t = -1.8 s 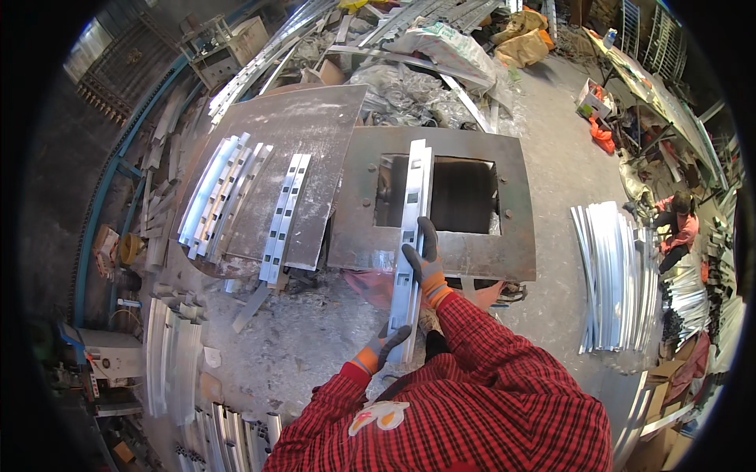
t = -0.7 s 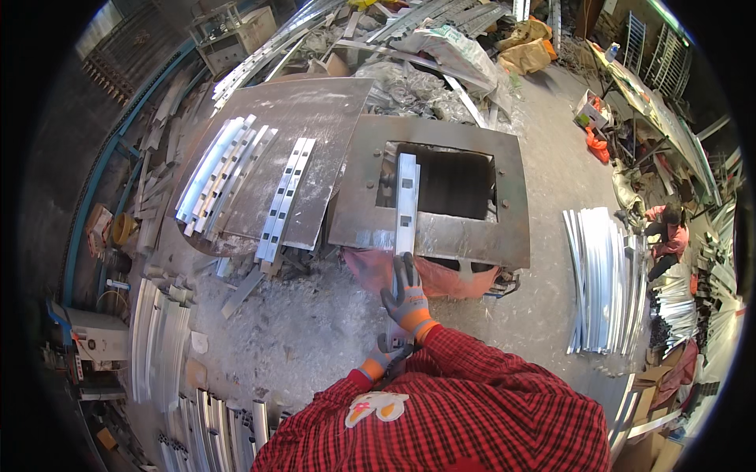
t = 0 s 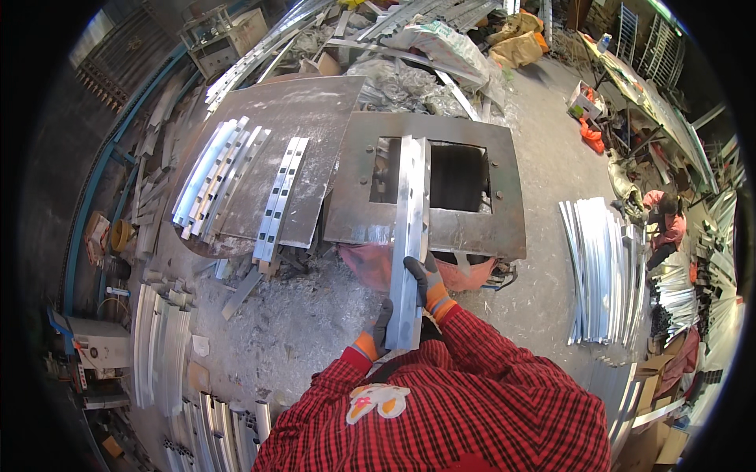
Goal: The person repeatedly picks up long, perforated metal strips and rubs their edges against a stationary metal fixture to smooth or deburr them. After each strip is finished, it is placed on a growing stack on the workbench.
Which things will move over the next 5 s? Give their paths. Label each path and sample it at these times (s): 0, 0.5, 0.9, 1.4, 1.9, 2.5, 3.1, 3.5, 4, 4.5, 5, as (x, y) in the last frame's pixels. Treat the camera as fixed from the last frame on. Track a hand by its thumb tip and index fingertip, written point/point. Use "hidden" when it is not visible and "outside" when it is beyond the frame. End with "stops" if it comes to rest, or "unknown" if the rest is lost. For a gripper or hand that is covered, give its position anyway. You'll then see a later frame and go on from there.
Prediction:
pair of perforated metal strips: (410, 236) (416, 210) (421, 185) (410, 251) (415, 184) (402, 244) (310, 256) (289, 208) (287, 196) stops
left hand: (387, 302)/(403, 308) (419, 295)/(415, 292) (423, 262)/(405, 260) (410, 341)/(396, 331) (424, 243)/(402, 245) (402, 321)/(383, 312) (329, 330)/(326, 322) (301, 284)/(267, 270) (292, 264)/(267, 244) (271, 239)/(252, 231) (244, 243)/(233, 233)
right hand: (407, 260)/(412, 250) (421, 238)/(430, 229) (407, 172)/(414, 149) (388, 260)/(398, 229) (398, 164)/(404, 142) (382, 236)/(390, 207) (312, 288)/(310, 288) (289, 233)/(290, 238) (309, 211)/(315, 218) (297, 230)/(304, 237) (329, 249)/(334, 251)

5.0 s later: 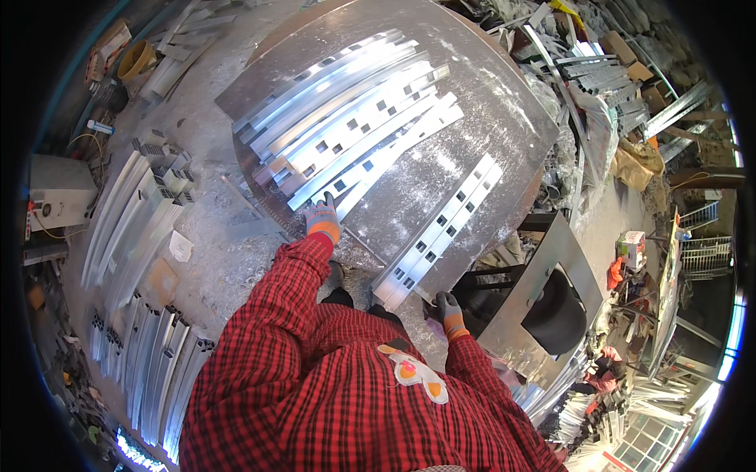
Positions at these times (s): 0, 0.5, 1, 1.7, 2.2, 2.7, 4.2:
pair of perforated metal strips: (387, 155) (394, 150) (395, 158) (405, 162) (399, 178) (399, 195) (485, 297)
left hand: (339, 224)/(327, 198) (340, 215)/(329, 180) (349, 220)/(331, 202) (358, 232)/(341, 193) (354, 245)/(333, 213) (349, 268)/(332, 228) (435, 369)/(415, 345)
right hand: (433, 294)/(434, 294) (420, 310)/(423, 308) (424, 308)/(424, 306) (418, 311)/(423, 307) (418, 318)/(424, 315) (409, 310)/(415, 304) (470, 319)/(462, 296)

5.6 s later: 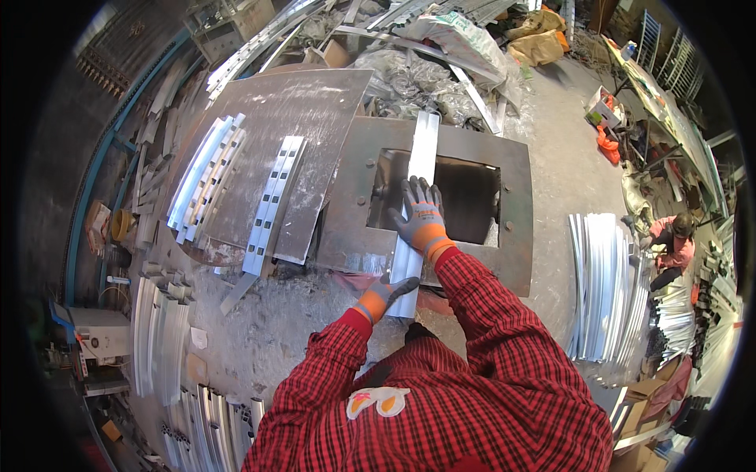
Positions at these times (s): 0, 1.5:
pair of perforated metal strips: (415, 212) (404, 268)
left hand: (413, 287)/(403, 276) (396, 357)/(391, 348)
right hand: (393, 210)/(407, 179) (381, 297)/(390, 265)

